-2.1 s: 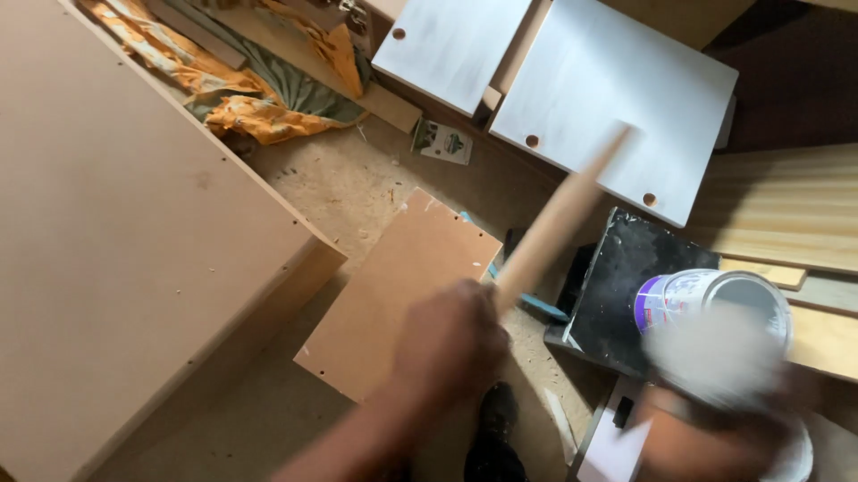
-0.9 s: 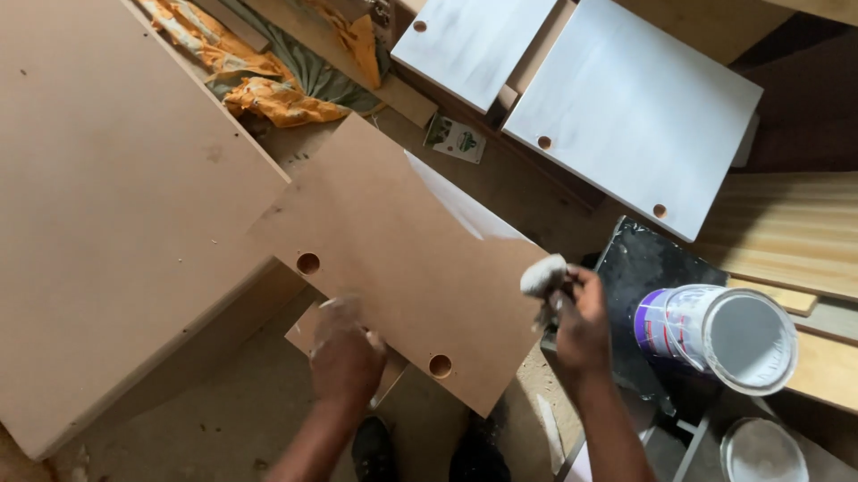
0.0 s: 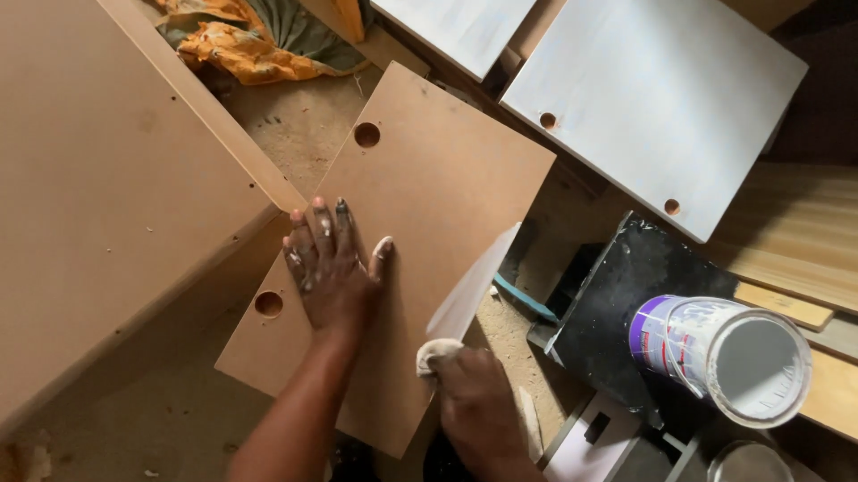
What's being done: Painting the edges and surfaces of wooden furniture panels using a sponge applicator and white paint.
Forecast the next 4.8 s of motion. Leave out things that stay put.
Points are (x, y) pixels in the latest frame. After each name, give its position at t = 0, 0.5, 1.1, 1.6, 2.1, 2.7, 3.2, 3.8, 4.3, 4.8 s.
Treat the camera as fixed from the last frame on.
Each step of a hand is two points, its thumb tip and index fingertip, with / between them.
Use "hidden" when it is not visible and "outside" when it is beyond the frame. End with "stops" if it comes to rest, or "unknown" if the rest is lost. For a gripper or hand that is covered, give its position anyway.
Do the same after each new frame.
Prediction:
brown MDF door panel with two hinge holes: (386, 261) (389, 268) (392, 256) (335, 241) (335, 241) (335, 241) (335, 241) (347, 256) (353, 268) (357, 270)
white sponge applicator pad: (437, 356) (550, 151) (388, 472) (745, 382) (726, 373) (708, 364) (707, 370) (542, 256) (529, 208) (513, 249)
left hand: (386, 243)/(338, 204) (420, 268)/(374, 205) (418, 266)/(369, 206) (636, 432)/(628, 385) (694, 382)/(672, 348) (707, 391)/(698, 361) (724, 393)/(719, 376) (461, 213)/(431, 246) (468, 215)/(431, 242) (468, 214)/(428, 236)
right hand: (440, 377)/(429, 364) (566, 147)/(564, 142) (396, 476)/(393, 461) (765, 395)/(765, 385) (707, 374)/(712, 378) (731, 359)/(715, 358) (728, 356)/(716, 357) (556, 257)/(551, 247) (547, 210)/(539, 204) (528, 247)/(518, 252)

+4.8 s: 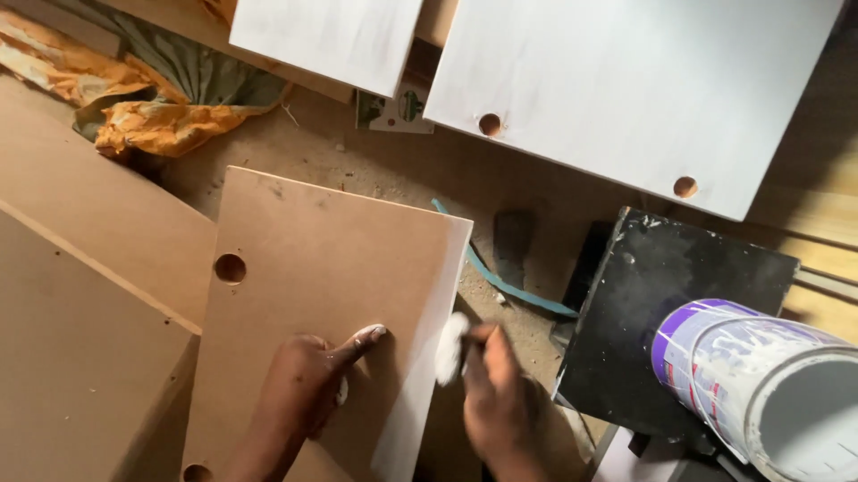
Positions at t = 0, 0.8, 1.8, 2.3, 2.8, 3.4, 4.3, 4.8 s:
brown MDF door panel with two hinge holes: (319, 359) (316, 354) (327, 360) (324, 361) (321, 358) (321, 367) (323, 365) (320, 383)
white sponge applicator pad: (452, 348) (460, 289) (437, 391) (461, 187) (480, 234) (457, 326) (454, 311) outside
left hand: (381, 327)/(325, 388) (384, 317)/(335, 386) (381, 326)/(321, 393) (382, 322)/(328, 396) (322, 366)/(379, 320) (382, 320)/(324, 380) (380, 328)/(339, 381) (359, 333)/(338, 410)
right hand: (468, 345)/(462, 344) (450, 273)/(448, 278) (445, 405)/(433, 391) (473, 174)/(455, 176) (478, 225)/(457, 231) (465, 319)/(465, 328) (472, 312)/(490, 283) outside

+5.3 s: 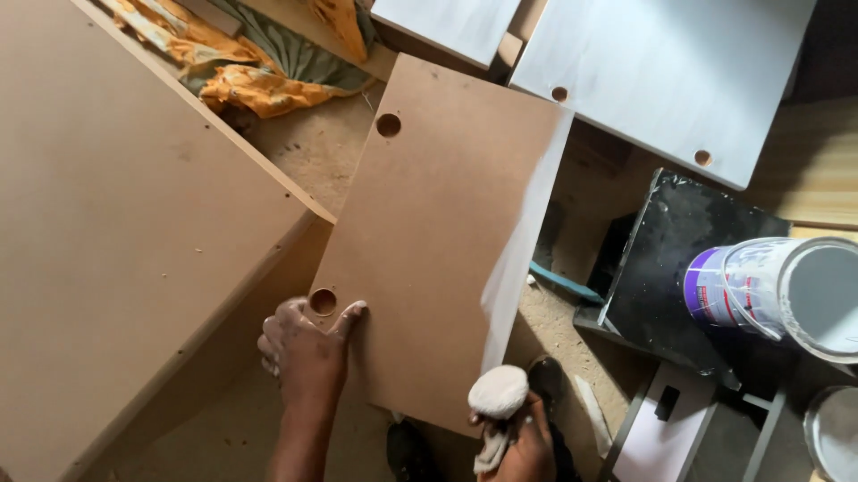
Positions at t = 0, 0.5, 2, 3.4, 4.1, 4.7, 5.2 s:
brown MDF door panel with two hinge holes: (442, 244) (430, 243) (482, 227) (450, 214) (463, 196) (458, 205) (471, 193)
white sponge applicator pad: (497, 392) (581, 333) hidden (564, 346) (573, 384) (573, 321) (559, 309)
left hand: (361, 306)/(303, 305) (439, 387)/(361, 374) (770, 328)/(732, 320) (503, 260)/(485, 292) (511, 241)/(492, 276) (504, 245)/(476, 274) (515, 236)/(490, 274)
right hand: (521, 400)/(510, 387) (600, 345)/(588, 318) (800, 312)/(791, 314) (575, 339)/(570, 340) (580, 368)/(582, 382) (599, 302)/(571, 296) (559, 297)/(546, 301)

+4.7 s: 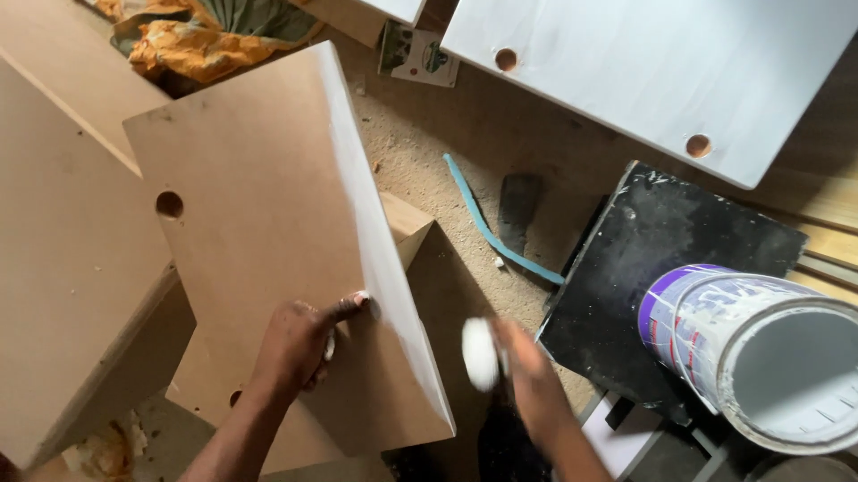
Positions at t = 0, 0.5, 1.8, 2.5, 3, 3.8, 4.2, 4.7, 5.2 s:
brown MDF door panel with two hinge holes: (284, 265) (285, 259) (276, 257) (282, 267) (287, 269) (302, 268) (314, 275) (299, 257) (296, 256)
white sponge applicator pad: (480, 353) (450, 351) (444, 296) (401, 278) (440, 409) (303, 71) (362, 183) (451, 470) (474, 422)
left hand: (366, 295)/(312, 342) (371, 290)/(312, 353) (363, 299)/(330, 355) (362, 304)/(324, 357) (358, 289)/(330, 356) (329, 267)/(326, 344) (329, 268)/(337, 339) (324, 266)/(328, 350) (364, 296)/(336, 349)
right hand: (507, 339)/(491, 319) (450, 340)/(441, 338) (423, 276)/(408, 286) (404, 278)/(414, 268) (452, 429)/(440, 412) (321, 56)/(315, 59) (367, 176)/(379, 163) (461, 467)/(466, 457) (483, 403)/(487, 417)

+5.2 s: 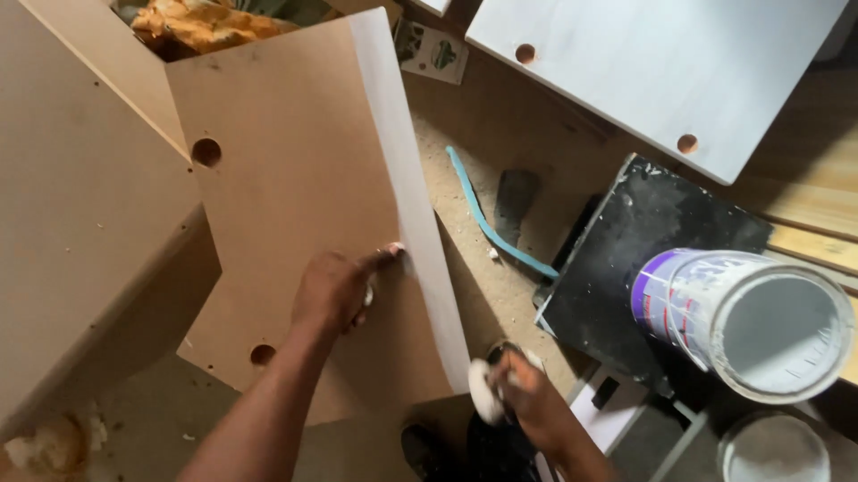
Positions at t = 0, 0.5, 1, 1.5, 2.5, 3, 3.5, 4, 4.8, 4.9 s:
brown MDF door panel with two hinge holes: (322, 221) (313, 218) (338, 227) (355, 232) (306, 291) stops
white sponge applicator pad: (485, 391) (461, 314) (483, 413) (417, 364) (776, 339) (755, 335) (737, 333) (721, 330) (732, 332) (739, 326)
left hand: (398, 256)/(370, 305) (397, 251)/(365, 302) (377, 245)/(361, 294) (239, 201)/(231, 199) (598, 429)/(600, 419) (657, 415)/(643, 396) (648, 412)/(635, 394) (620, 408)/(610, 397) (544, 363)/(547, 357) (521, 350)/(523, 340)
right hand: (495, 371)/(496, 387) (471, 314)/(464, 286) (487, 405)/(466, 382) (436, 370)/(432, 354) (782, 345)/(790, 340) (749, 326)/(744, 330) (748, 332)/(738, 336) (738, 321)/(722, 328) (763, 318)/(738, 332) (777, 322)/(752, 322)

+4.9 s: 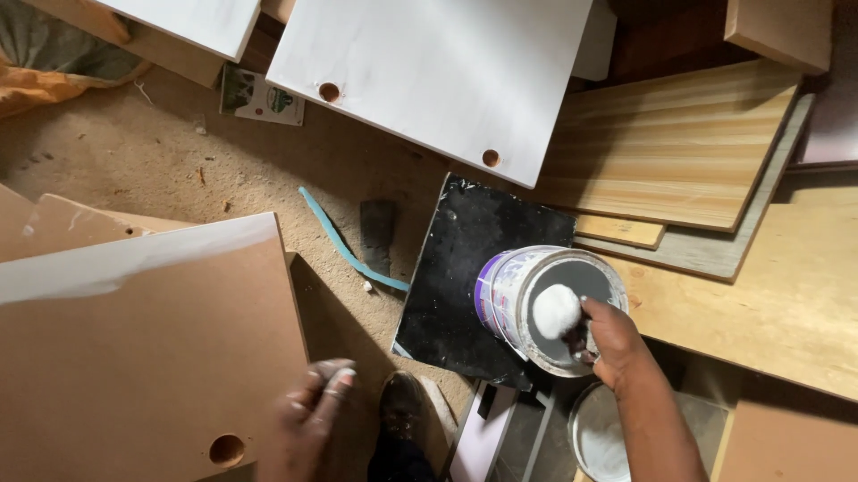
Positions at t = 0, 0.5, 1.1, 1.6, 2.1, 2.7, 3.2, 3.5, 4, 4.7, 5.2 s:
brown MDF door panel with two hinge holes: (121, 372) (104, 378) (169, 342) (91, 364) (101, 343) (114, 343) (109, 337) (97, 331) (90, 330) (91, 322) (88, 343)
white sponge applicator pad: (556, 311) (526, 342) (552, 342) (344, 396) (320, 376) (341, 405) (302, 284) (341, 416) (329, 391) (329, 333) (335, 273)
left hand: (345, 382)/(351, 371) (201, 300)/(170, 383) (420, 365)/(429, 366) (204, 319)/(145, 374) (216, 317)/(151, 366) (213, 311)/(153, 369) (218, 309)/(157, 378) (221, 307)/(151, 368) (222, 308)/(152, 365) (220, 300)/(143, 359) (230, 314)/(176, 365)
right hand: (580, 301)/(566, 305) (546, 342)/(515, 322) (573, 327)/(553, 319) (356, 395)/(356, 389) (337, 357)/(333, 361) (360, 400)/(349, 394) (338, 281)/(329, 296) (360, 391)/(348, 384) (338, 363)/(342, 373) (343, 299)/(323, 310) (354, 302)/(330, 281)

